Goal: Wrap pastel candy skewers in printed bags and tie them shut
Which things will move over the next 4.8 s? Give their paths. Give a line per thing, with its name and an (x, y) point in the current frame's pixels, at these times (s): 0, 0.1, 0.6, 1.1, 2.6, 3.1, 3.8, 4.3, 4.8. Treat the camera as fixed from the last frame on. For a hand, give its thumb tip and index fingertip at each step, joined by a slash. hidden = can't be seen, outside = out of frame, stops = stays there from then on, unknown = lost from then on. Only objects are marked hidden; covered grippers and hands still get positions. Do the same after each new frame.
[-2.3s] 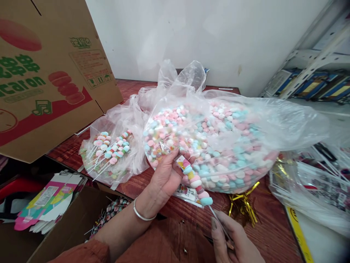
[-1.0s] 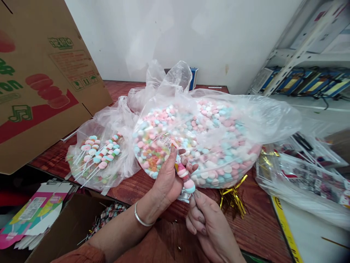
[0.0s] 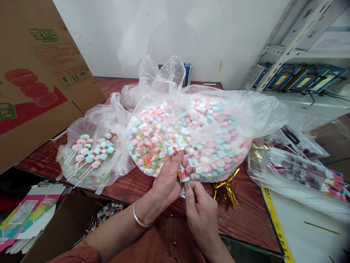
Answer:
pastel candy skewer: (181, 169) (183, 165) (182, 158) (182, 168) (186, 163) (187, 157) (198, 163) (195, 165) (184, 162)
printed clear candy bag: (175, 157) (179, 158) (180, 153) (179, 162) (185, 160) (187, 156) (198, 162) (195, 164) (184, 162)
left hand: (184, 151)/(186, 154) (189, 156)/(191, 161) (192, 160)/(193, 163) (178, 146)/(181, 153) (191, 156)/(193, 163) (200, 170)/(206, 169) (204, 181)/(203, 192) (202, 182)/(202, 183) (190, 180)/(187, 177)
right hand: (187, 184)/(183, 187) (189, 180)/(184, 187) (197, 188)/(191, 187) (192, 192)/(188, 192) (193, 183)/(190, 191) (199, 182)/(192, 179) (206, 183)/(200, 190) (200, 187)/(196, 195) (205, 200)/(200, 203)

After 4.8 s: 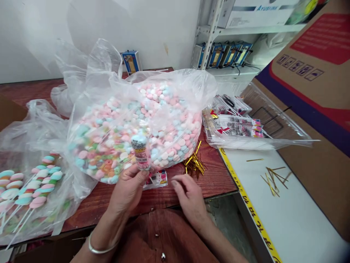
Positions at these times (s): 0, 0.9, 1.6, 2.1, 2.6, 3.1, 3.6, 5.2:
pastel candy skewer: (142, 155) (168, 159) (183, 165) (182, 163) (176, 150) (180, 152) (175, 149) hidden
printed clear candy bag: (142, 155) (169, 159) (185, 164) (183, 162) (176, 149) (181, 150) (175, 149) hidden
gold twist tie: hidden (197, 166) (179, 167) (166, 167) (171, 167) (170, 166) (172, 168) hidden
left hand: (151, 170)/(151, 168) (151, 169)/(158, 166) (168, 179)/(176, 170) (166, 175)/(173, 168) (173, 164)/(172, 166) (169, 169)/(175, 163) (173, 166)/(181, 164) unknown
right hand: (174, 181)/(173, 185) (194, 169)/(195, 173) (177, 172)/(176, 183) (175, 172)/(173, 181) (174, 167)/(177, 160) (175, 168)/(174, 174) (176, 168)/(174, 174) (173, 175)/(172, 178)

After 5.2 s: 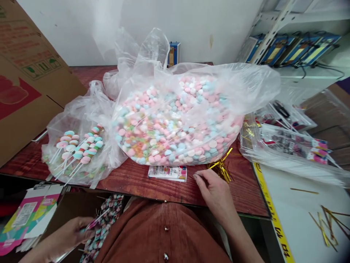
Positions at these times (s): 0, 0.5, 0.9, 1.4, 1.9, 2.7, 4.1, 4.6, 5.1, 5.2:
printed clear candy bag: (167, 172) (165, 173) (161, 168) (169, 154) (178, 150) (148, 165) (62, 170) (126, 150) (152, 147) (161, 150)
pastel candy skewer: hidden hidden hidden hidden hidden hidden (83, 136) (138, 144) (204, 154) (219, 156)
right hand: (196, 174)/(194, 177) (182, 174)/(180, 177) (182, 171)/(185, 159) (182, 157)/(183, 169) (195, 156)/(194, 164) (167, 175)/(162, 166) (107, 150)/(111, 159) unknown

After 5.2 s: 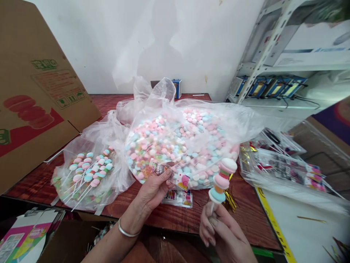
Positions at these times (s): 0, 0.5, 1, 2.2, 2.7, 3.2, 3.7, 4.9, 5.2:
printed clear candy bag: (171, 175) (187, 182) (169, 167) (175, 162) (177, 163) (181, 168) (181, 167) (183, 164) (189, 164)
pastel candy skewer: (222, 182) (210, 162) (210, 182) (205, 191) (209, 191) (214, 194) (214, 195) (202, 192) (201, 188)
left hand: (171, 170)/(171, 166) (190, 179)/(187, 179) (169, 163)/(166, 164) (181, 159)/(176, 167) (185, 159)/(181, 165) (184, 164)/(183, 165) (181, 165)/(181, 165) (192, 158)/(192, 158) (199, 159)/(195, 162)
right hand: (215, 214)/(211, 219) (197, 185)/(194, 187) (222, 212)/(211, 201) (229, 222)/(220, 204) (229, 224)/(220, 210) (233, 221)/(221, 217) (236, 222)/(225, 231) (223, 220)/(211, 224) (214, 217)/(206, 215)

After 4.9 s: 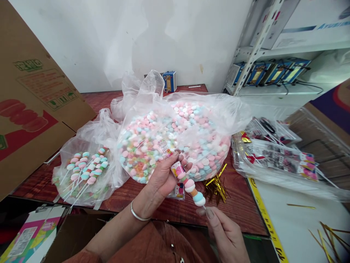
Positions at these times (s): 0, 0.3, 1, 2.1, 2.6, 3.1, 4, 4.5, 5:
printed clear candy bag: (170, 159) (176, 159) (176, 153) (171, 154) (175, 153) (178, 148) (182, 155) (181, 158) (183, 162)
pastel candy skewer: (190, 186) (187, 182) (184, 176) (184, 172) (188, 171) stops
left hand: (179, 153)/(179, 154) (185, 154)/(183, 157) (180, 149)/(188, 155) (176, 152)/(181, 154) (182, 156)/(190, 158) (186, 155)/(189, 159) (191, 155)/(194, 157) (187, 153)/(195, 157) (187, 150)/(186, 147)
right hand: (207, 210)/(197, 214) (199, 208)/(193, 207) (197, 194)/(188, 205) (197, 195)/(193, 190) (199, 188)/(196, 201) (195, 190)/(191, 189) (198, 187)/(193, 192) (198, 192)/(195, 201) (198, 188)/(194, 198)

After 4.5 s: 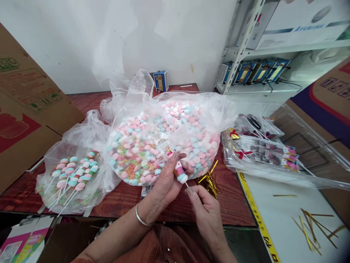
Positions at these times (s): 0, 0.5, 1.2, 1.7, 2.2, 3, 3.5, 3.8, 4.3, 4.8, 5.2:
printed clear candy bag: (172, 157) (174, 161) (174, 161) (175, 166) (178, 157) (186, 170) (187, 173) (180, 171) (178, 165) (209, 179) (209, 175)
pastel candy skewer: (177, 167) (177, 167) (175, 164) (176, 167) (178, 158) (186, 171) (187, 173) (181, 172) (178, 165) (206, 178) (206, 175)
gold twist tie: hidden hidden hidden hidden hidden hidden hidden hidden hidden (201, 183) (194, 181)
left hand: (176, 152)/(185, 155) (177, 149)/(177, 147) (182, 154)/(182, 155) (195, 174)/(200, 174) (189, 172)/(193, 171) (190, 188)/(189, 186) (191, 194)/(195, 191) (192, 189)/(194, 187) (181, 178)/(182, 183) (185, 178)/(193, 179) (186, 179)/(195, 175)
right hand: (189, 190)/(186, 199) (189, 186)/(185, 196) (188, 189)/(187, 185) (193, 184)/(186, 187) (194, 184)/(187, 181) (189, 193)/(184, 193) (198, 195)/(191, 198) (195, 195)/(189, 205) (224, 189)/(221, 193) (205, 196)/(201, 200) (197, 190)/(194, 195)

